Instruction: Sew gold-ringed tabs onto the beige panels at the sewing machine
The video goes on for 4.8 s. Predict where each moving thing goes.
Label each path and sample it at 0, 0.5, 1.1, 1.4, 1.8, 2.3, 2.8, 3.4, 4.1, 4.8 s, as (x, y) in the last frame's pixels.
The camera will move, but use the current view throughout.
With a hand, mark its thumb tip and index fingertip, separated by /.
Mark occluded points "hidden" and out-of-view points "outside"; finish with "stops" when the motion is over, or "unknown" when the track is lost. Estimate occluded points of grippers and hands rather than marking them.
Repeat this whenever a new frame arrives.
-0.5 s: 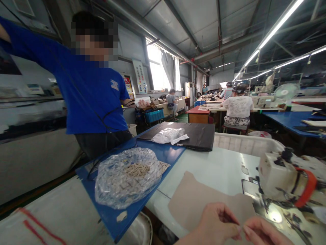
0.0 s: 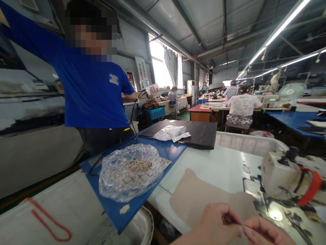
beige panel: (209, 203) (209, 203) (209, 203) (209, 203) (209, 203) (209, 203) (209, 203) (208, 206) (214, 206) (221, 208)
beige tab with gold ring: (241, 228) (242, 227) (248, 220) (249, 220) (249, 220) (251, 225) (256, 227) (253, 201) (257, 204) (257, 205)
left hand: (243, 234)/(241, 226) (239, 229)/(240, 227) (246, 220)/(247, 225) (248, 219)/(249, 224) (247, 221)/(249, 228) (249, 226)/(249, 230) (250, 213)/(250, 217) (246, 215)/(249, 197) (253, 204)/(255, 212) (252, 203)/(255, 210)

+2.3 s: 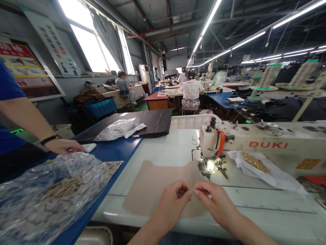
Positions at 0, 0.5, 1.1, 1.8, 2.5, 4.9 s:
beige panel: (163, 187) (163, 187) (162, 193) (165, 192) (169, 191) (131, 211)
beige tab with gold ring: (193, 191) (197, 189) (197, 169) (199, 170) (199, 171) hidden
left hand: (190, 193)/(191, 196) (193, 182)/(193, 184) (193, 182)/(194, 167) (197, 171)/(198, 177) (196, 171)/(198, 175) unknown
right hand: (197, 191)/(195, 198) (202, 191)/(201, 195) (200, 173)/(200, 175) (199, 173)/(199, 175) (203, 176)/(203, 177) (87, 174)/(80, 167)

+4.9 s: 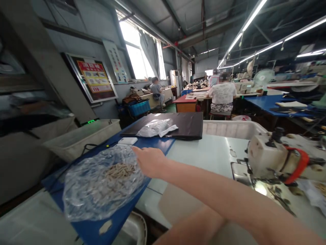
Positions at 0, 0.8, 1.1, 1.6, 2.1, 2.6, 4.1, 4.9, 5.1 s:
beige panel: (191, 206) (191, 206) (191, 206) (238, 213) (233, 202) (231, 206) (230, 199) (223, 194) (221, 185)
beige tab with gold ring: hidden hidden hidden (245, 191) (248, 193) (247, 198) (247, 193) (245, 194) (247, 193)

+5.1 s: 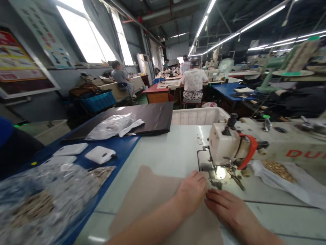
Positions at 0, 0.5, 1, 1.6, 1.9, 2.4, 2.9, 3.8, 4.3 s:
beige panel: (166, 211) (167, 187) (165, 185) (166, 183) (165, 184) (165, 184) (166, 185) (165, 190) (165, 189)
left hand: (207, 186)/(205, 192) (204, 181)/(206, 188) stops
right hand: (216, 211)/(205, 203) (208, 203)/(204, 200) stops

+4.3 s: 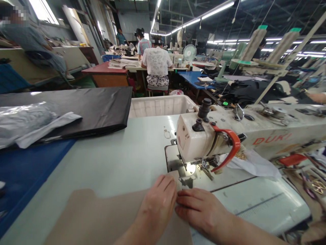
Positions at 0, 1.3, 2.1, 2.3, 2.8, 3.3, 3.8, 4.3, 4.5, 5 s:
beige panel: (120, 219) (117, 244) outside outside outside outside outside (121, 239) (119, 244) outside
left hand: (174, 187)/(178, 195) (174, 187)/(176, 195) (174, 186)/(174, 192) (174, 186)/(174, 193) (174, 187)/(173, 193) (175, 189)/(173, 193) (177, 191)/(174, 193) (177, 194)/(176, 194) (178, 194)/(176, 194) (177, 190)/(177, 195)

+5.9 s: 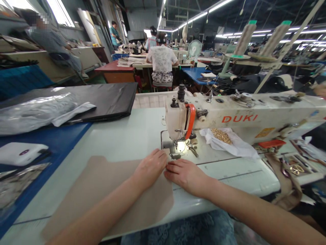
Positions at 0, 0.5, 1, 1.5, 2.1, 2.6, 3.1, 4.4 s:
left hand: (164, 163)/(164, 166) (166, 160)/(165, 165) (167, 156)/(168, 159) (165, 156)/(167, 159) (167, 156)/(168, 159) (167, 157)/(168, 160) (167, 158)/(167, 162) (169, 159)/(167, 163)
right hand: (169, 179)/(165, 176) (170, 178)/(167, 174) (173, 169)/(171, 169) (172, 162)/(172, 161) (172, 163)/(172, 162) (172, 163)/(172, 163) (180, 174)/(178, 173) (171, 174)/(171, 174)

